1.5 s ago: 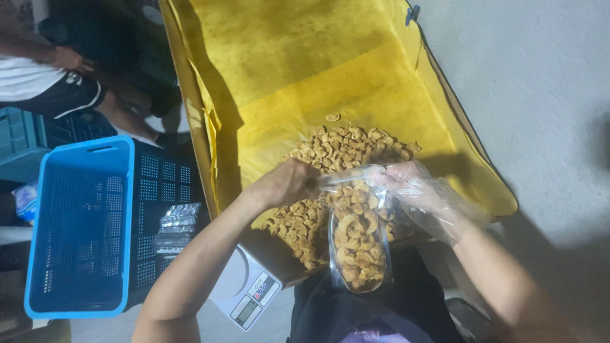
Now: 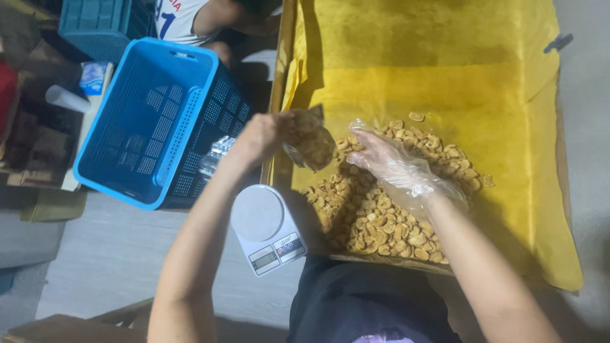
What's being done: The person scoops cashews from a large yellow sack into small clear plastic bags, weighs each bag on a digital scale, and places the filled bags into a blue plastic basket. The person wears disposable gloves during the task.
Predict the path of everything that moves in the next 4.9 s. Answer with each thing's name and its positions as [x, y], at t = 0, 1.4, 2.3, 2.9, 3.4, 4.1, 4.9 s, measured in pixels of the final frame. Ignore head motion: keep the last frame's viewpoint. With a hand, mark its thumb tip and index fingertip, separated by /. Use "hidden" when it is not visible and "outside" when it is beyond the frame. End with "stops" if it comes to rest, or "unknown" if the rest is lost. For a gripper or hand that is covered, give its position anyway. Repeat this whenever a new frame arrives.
clear and silver stand-up pouch: hidden hidden hidden hidden hidden [211, 188] [204, 168]
left hand: [291, 125]/[298, 113] [172, 176]/[177, 171] [182, 171]/[184, 176] [203, 191]/[205, 197] [208, 178]/[211, 184] [210, 187]/[209, 194] [202, 178]/[208, 175]
right hand: [351, 157]/[354, 129] [334, 196]/[342, 189] [321, 202]/[333, 197] [318, 202]/[324, 192] [333, 213]/[339, 200] [357, 219]/[362, 206] [327, 196]/[335, 183]

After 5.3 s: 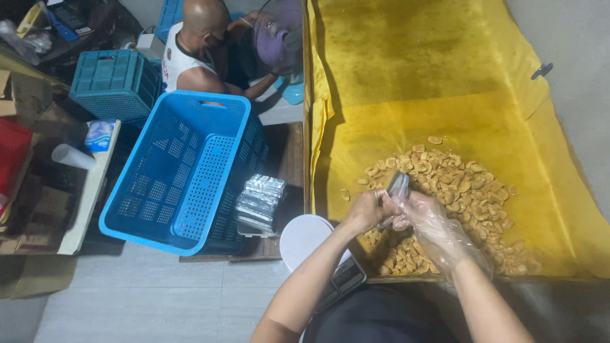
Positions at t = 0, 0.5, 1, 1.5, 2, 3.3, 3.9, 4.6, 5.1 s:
clear and silver stand-up pouch: [395, 195] [388, 188] [395, 191] [452, 178] [509, 178] [455, 186] [460, 199] [465, 186] [415, 198]
left hand: [398, 210]/[388, 212] [384, 210]/[390, 197] [374, 207]/[385, 179] [419, 184]/[398, 162] [384, 178]/[379, 172] [400, 184]/[389, 183] [397, 186]/[399, 196] [457, 202]/[458, 197] [397, 206]/[408, 180]
right hand: [399, 201]/[388, 199] [393, 202]/[389, 200] [398, 188]/[389, 188] [453, 186]/[448, 202] [526, 172]/[512, 173] [512, 179]/[510, 182] [513, 198]/[500, 193] [477, 187]/[465, 184] [448, 256]/[440, 220]

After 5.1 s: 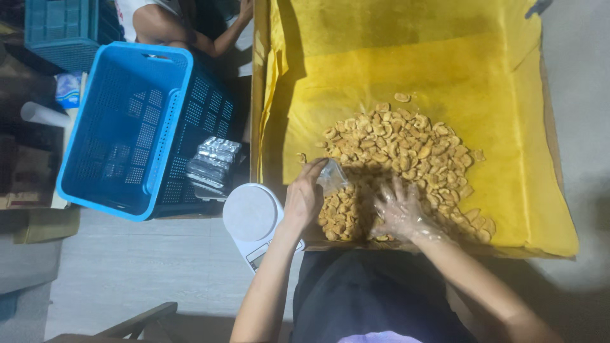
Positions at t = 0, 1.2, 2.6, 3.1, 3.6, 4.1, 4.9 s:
clear and silver stand-up pouch: [331, 178] [332, 178] [355, 174] [346, 179] [346, 179] [414, 176] [422, 172]
handful of cashews: hidden hidden hidden hidden hidden [463, 160] [432, 166]
left hand: [311, 187]/[325, 159] [314, 190]/[326, 160] [345, 195]/[346, 157] [337, 194]/[335, 160] [337, 198]/[337, 159] [405, 191]/[409, 152] [415, 188]/[417, 148]
right hand: [373, 233]/[374, 194] [398, 207]/[394, 179] [462, 200]/[484, 207] [399, 210]/[407, 173] [404, 204]/[407, 180] [517, 161]/[476, 137] [498, 127]/[490, 114]

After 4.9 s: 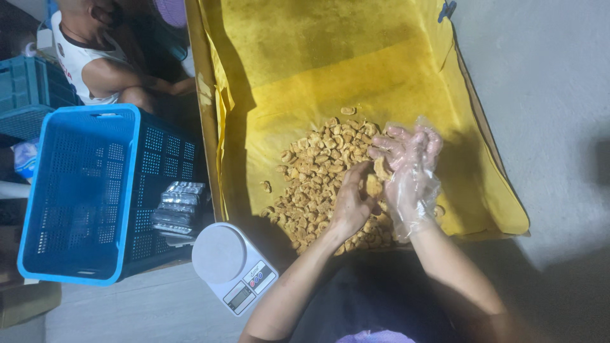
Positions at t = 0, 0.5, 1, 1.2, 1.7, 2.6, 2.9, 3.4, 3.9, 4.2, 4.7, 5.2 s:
clear and silver stand-up pouch: [376, 183] [362, 204] [324, 210] [318, 208] [342, 193] [315, 217] [317, 210] [331, 206] [319, 221] [306, 216] [319, 213] [315, 217]
left hand: [372, 199]/[368, 162] [344, 209]/[354, 189] [307, 225]/[315, 199] [306, 225]/[310, 194] [345, 203]/[340, 170] [305, 227]/[312, 198] [310, 225]/[309, 194] [316, 222]/[325, 195] [300, 238]/[310, 206] [291, 236]/[297, 202] [310, 227]/[311, 198] [298, 230]/[310, 200]
right hand: [425, 135]/[420, 123] [445, 106]/[447, 98] [383, 170]/[395, 145] [394, 204]/[390, 186] [376, 181]/[370, 160] [403, 213]/[415, 192] [399, 196]/[396, 192] [351, 195]/[339, 166] [432, 200]/[437, 189] [449, 208]/[449, 207] [398, 181]/[402, 161] [374, 180]/[370, 153]

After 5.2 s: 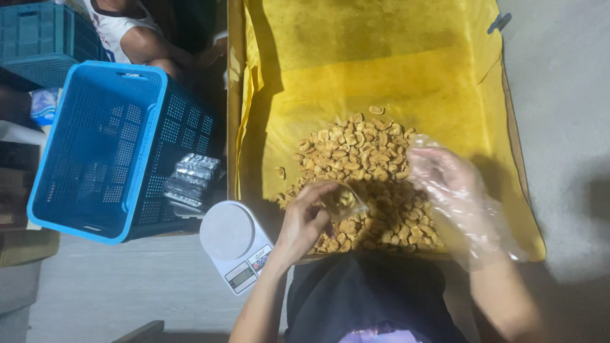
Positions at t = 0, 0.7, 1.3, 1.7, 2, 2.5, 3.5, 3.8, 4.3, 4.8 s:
clear and silver stand-up pouch: [343, 203] [317, 223] [332, 220] [345, 214] [350, 214] [285, 229] [191, 258] [195, 253] [230, 202] [361, 137]
left hand: [322, 214]/[337, 186] [295, 241]/[301, 212] [311, 241]/[314, 209] [329, 231]/[335, 199] [337, 225]/[343, 200] [266, 242]/[273, 214] [169, 286]/[109, 260] [195, 276]/[163, 241] [205, 191]/[201, 186] [327, 100]/[315, 107]
right hand: [408, 173]/[407, 146] [461, 171]/[464, 164] [424, 184]/[423, 180] [400, 182]/[397, 176] [371, 218]/[362, 206] [371, 197]/[367, 186] [369, 199]/[367, 190] [374, 197]/[372, 188] [381, 207]/[376, 200] [405, 181]/[389, 162]

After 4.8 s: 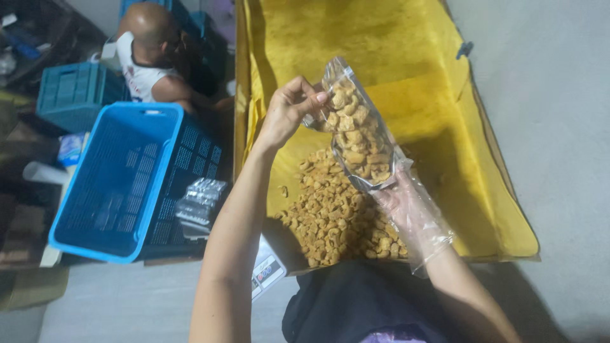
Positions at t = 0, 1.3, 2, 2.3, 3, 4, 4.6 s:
clear and silver stand-up pouch: [356, 129] [359, 228] [360, 225] [364, 227] [363, 228] [362, 219] [361, 216]
left hand: [325, 94]/[316, 102] [356, 178]/[348, 173] [343, 178]/[348, 178] [311, 169]/[311, 160] [349, 195]/[362, 187] [359, 164]/[356, 169] [357, 164]/[358, 143]
right hand: [398, 165]/[384, 153] [371, 181]/[358, 172] [375, 194]/[366, 172] [375, 194]/[373, 177] [377, 193]/[371, 174] [374, 168]/[361, 161] [380, 171]/[368, 161]

